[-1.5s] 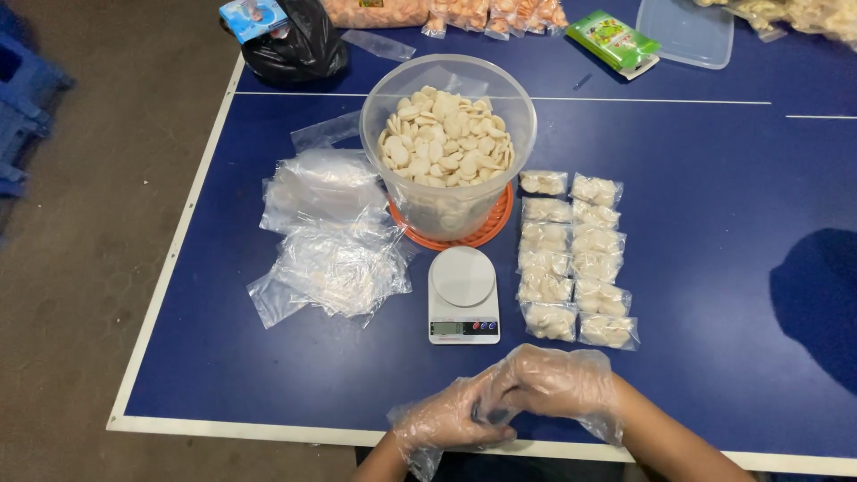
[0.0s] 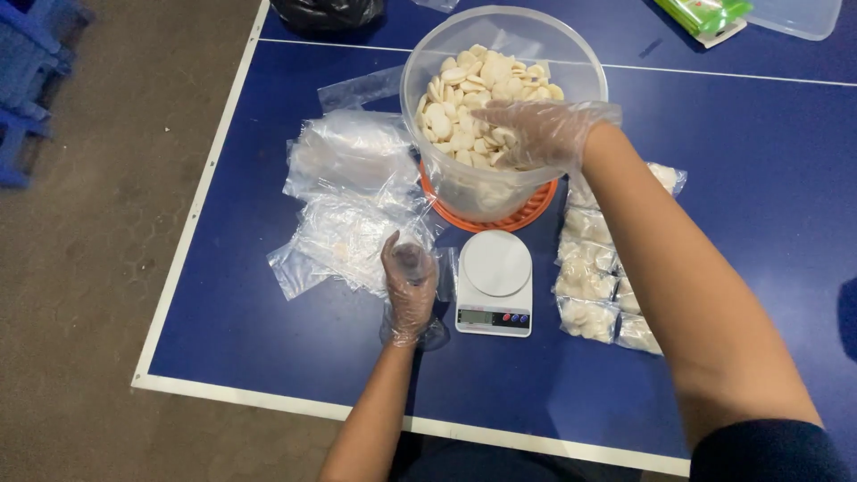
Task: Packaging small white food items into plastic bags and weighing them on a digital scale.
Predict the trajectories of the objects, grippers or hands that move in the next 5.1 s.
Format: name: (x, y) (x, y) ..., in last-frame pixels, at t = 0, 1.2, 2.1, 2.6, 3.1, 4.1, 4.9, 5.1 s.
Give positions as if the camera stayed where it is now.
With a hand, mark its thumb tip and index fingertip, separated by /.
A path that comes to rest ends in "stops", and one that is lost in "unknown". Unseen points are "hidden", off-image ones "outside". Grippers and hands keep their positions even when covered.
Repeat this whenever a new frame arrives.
small clear plastic bag: (414, 265) (424, 268) (433, 267) stops
white food slice: hidden (459, 190) (431, 267) (433, 268) (433, 266) hidden hidden hidden
left hand: (432, 256)/(398, 232) (449, 262)/(410, 231) (451, 265)/(423, 232) (453, 268)/(431, 235) (453, 266)/(431, 235) (454, 266)/(434, 236) (454, 266)/(436, 241) (453, 266)/(440, 246)
right hand: (502, 166)/(477, 115) (478, 192)/(467, 190) (514, 132)/(514, 132) (494, 152)/(466, 116) (477, 113)/(483, 120) (470, 189)/(471, 180) (510, 149)/(496, 150) (517, 150)/(512, 157)

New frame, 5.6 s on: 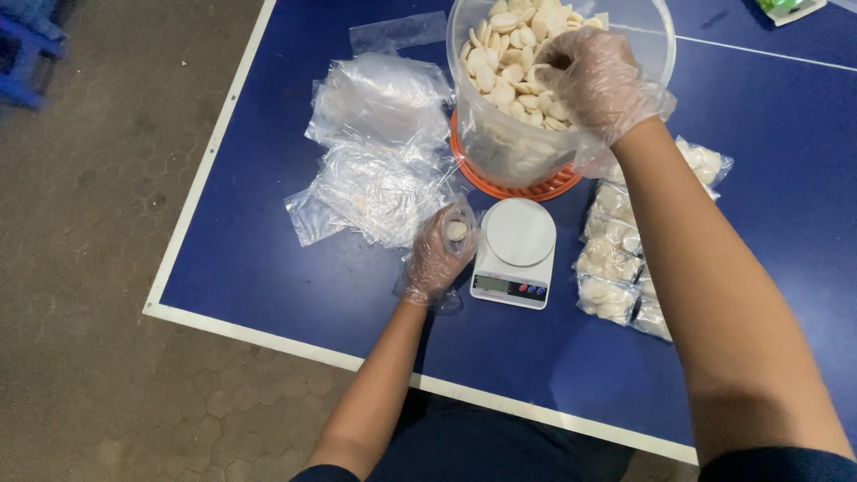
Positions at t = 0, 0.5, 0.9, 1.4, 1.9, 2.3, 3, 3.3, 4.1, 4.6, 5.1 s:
white food slice: (540, 75) (528, 140) (485, 184) (444, 226) (442, 226) (446, 227) stops
white food slice: hidden hidden hidden hidden hidden hidden hidden hidden hidden (549, 44) (565, 70)
right hand: (539, 70)/(538, 67) (542, 136)/(537, 154) (464, 230)/(466, 222) (421, 338)/(426, 307) (439, 328)/(451, 332) (434, 307)/(431, 304) (467, 274)/(458, 271) (564, 102)/(564, 93) (549, 86)/(542, 68) (545, 41)/(561, 41) (569, 69)/(583, 73)

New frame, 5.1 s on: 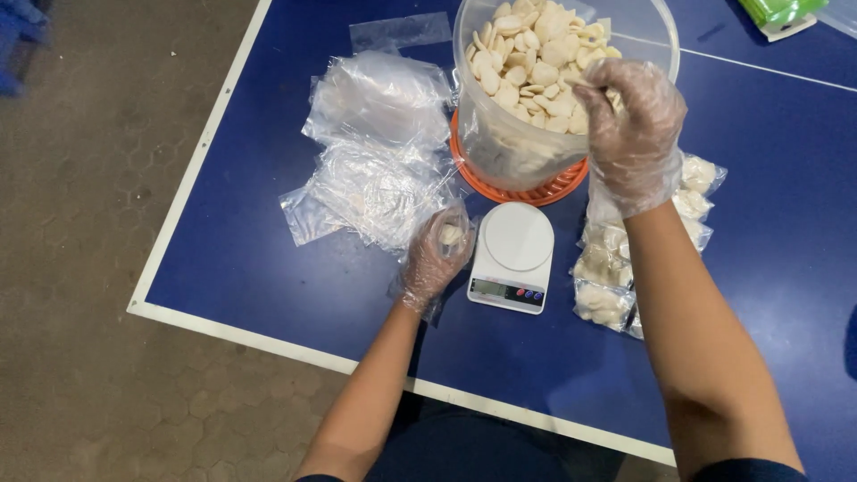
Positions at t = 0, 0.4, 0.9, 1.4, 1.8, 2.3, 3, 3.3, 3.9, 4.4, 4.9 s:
white food slice: (574, 78) (459, 235) (457, 240) hidden hidden hidden hidden hidden hidden hidden hidden
white food slice: hidden hidden hidden hidden hidden hidden (598, 86) (536, 156) (459, 241) stops
left hand: (468, 233)/(460, 209) (478, 238)/(467, 217) (479, 240)/(466, 210) (479, 239)/(470, 217) (478, 237)/(469, 216) (479, 234)/(468, 212) (477, 235)/(468, 216) (481, 245)/(470, 214) (483, 244)/(469, 213) (474, 235)/(467, 209) (475, 235)/(469, 209)
right hand: (579, 77)/(593, 81) (479, 227)/(479, 224) (554, 142)/(555, 137) (544, 136)/(548, 93) (560, 116)/(556, 107) (555, 94)/(553, 76) (591, 92)/(595, 103) (469, 243)/(463, 235) (567, 111)/(567, 108) (566, 139)/(529, 105) (546, 85)/(554, 114)

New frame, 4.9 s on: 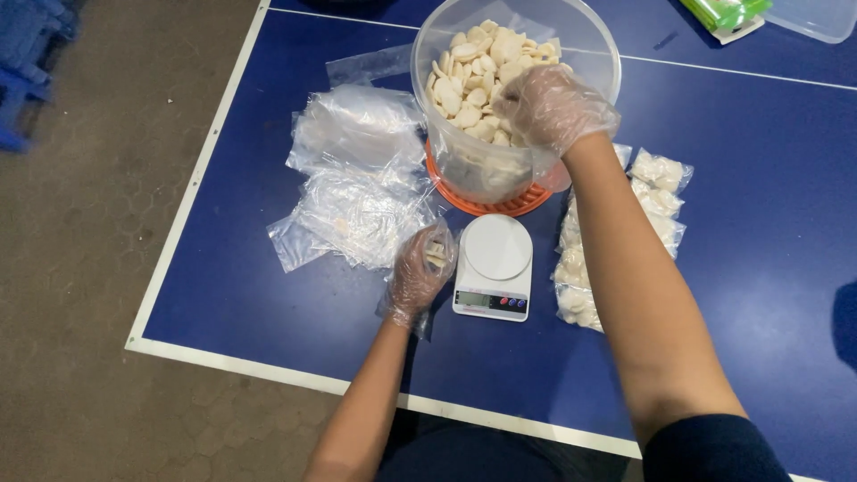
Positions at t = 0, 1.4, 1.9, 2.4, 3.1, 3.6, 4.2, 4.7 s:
white food slice: (505, 104) (435, 250) hidden hidden hidden hidden hidden hidden
white food slice: hidden hidden hidden hidden (497, 118) (463, 193) (437, 250) (438, 250)
right hand: (499, 103)/(510, 128) (488, 162)/(495, 151) (493, 113)/(506, 77) (496, 113)/(505, 107) (498, 134)/(504, 119) (439, 260)/(435, 253) (515, 100)/(521, 43) (500, 120)/(505, 100)

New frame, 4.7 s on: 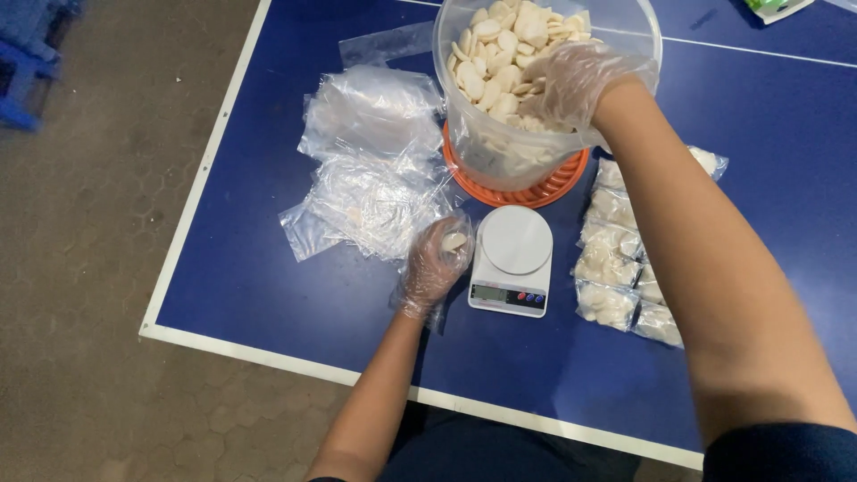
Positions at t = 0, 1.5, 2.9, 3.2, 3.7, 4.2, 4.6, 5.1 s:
right hand: (525, 106)/(530, 83) (534, 45)/(533, 41) (531, 79)/(532, 81) (532, 72)/(531, 25) (507, 74)/(507, 49) (553, 70)/(540, 48) (557, 84)/(569, 66) (556, 113)/(554, 107)

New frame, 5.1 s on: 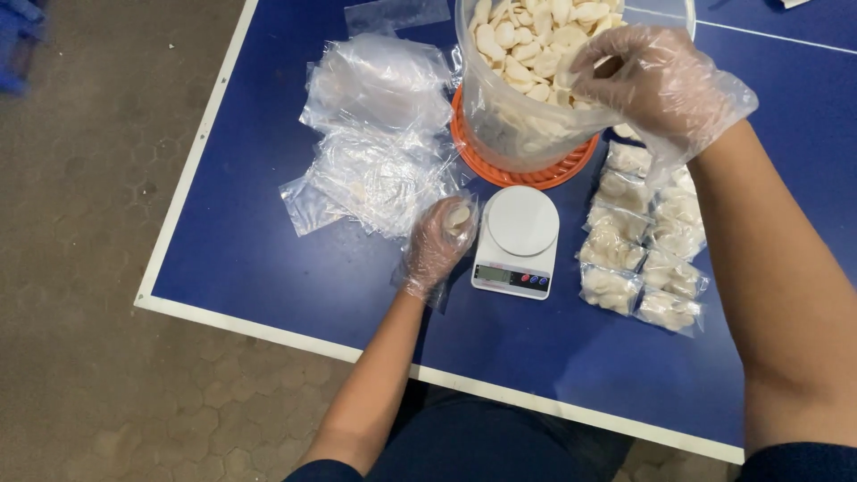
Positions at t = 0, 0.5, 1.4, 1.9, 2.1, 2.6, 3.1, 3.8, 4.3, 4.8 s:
white food slice: hidden hidden hidden (607, 53) (509, 195) (454, 227) (453, 230) (454, 230) (451, 229) hidden
white food slice: hidden hidden hidden hidden hidden hidden hidden hidden (516, 164) (454, 229)
right hand: (577, 85)/(574, 79) (562, 95)/(559, 79) (549, 98)/(566, 100) (632, 72)/(615, 64) (523, 194)/(515, 187) (479, 214)/(474, 208) (548, 143)/(563, 122) (544, 133)/(553, 102) (528, 175)/(524, 174) (468, 230)/(468, 227)

